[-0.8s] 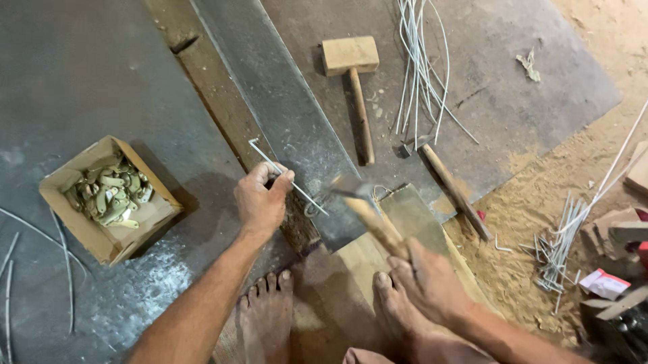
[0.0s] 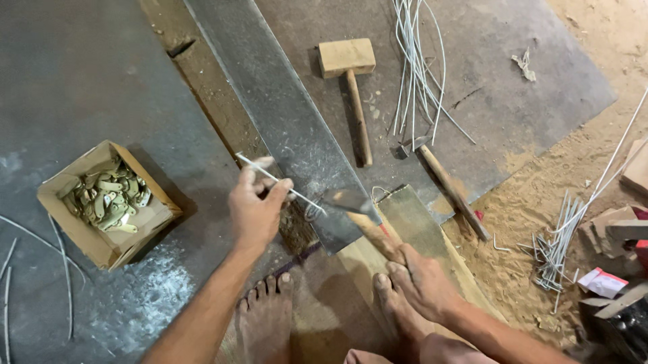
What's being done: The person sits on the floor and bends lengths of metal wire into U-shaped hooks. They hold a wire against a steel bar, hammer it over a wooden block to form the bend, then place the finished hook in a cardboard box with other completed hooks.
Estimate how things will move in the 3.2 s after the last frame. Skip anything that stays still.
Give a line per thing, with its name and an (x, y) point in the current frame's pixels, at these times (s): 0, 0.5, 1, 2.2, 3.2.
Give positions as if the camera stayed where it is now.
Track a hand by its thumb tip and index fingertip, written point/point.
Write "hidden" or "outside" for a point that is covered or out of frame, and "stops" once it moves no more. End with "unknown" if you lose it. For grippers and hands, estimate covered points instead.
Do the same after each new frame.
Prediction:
bent metal wire hook: (280, 183) (304, 230) (305, 229) (337, 239) (290, 215)
steel hammer with light wooden handle: (377, 234) (398, 253) (398, 258) (395, 309) (384, 305)
left hand: (283, 182)/(276, 171) (293, 226)/(293, 225) (296, 225)/(296, 221) (327, 231)/(328, 228) (279, 210)/(284, 209)
right hand: (392, 265)/(399, 257) (417, 282)/(429, 278) (416, 283)/(427, 278) (385, 287)/(374, 274) (445, 282)/(451, 275)

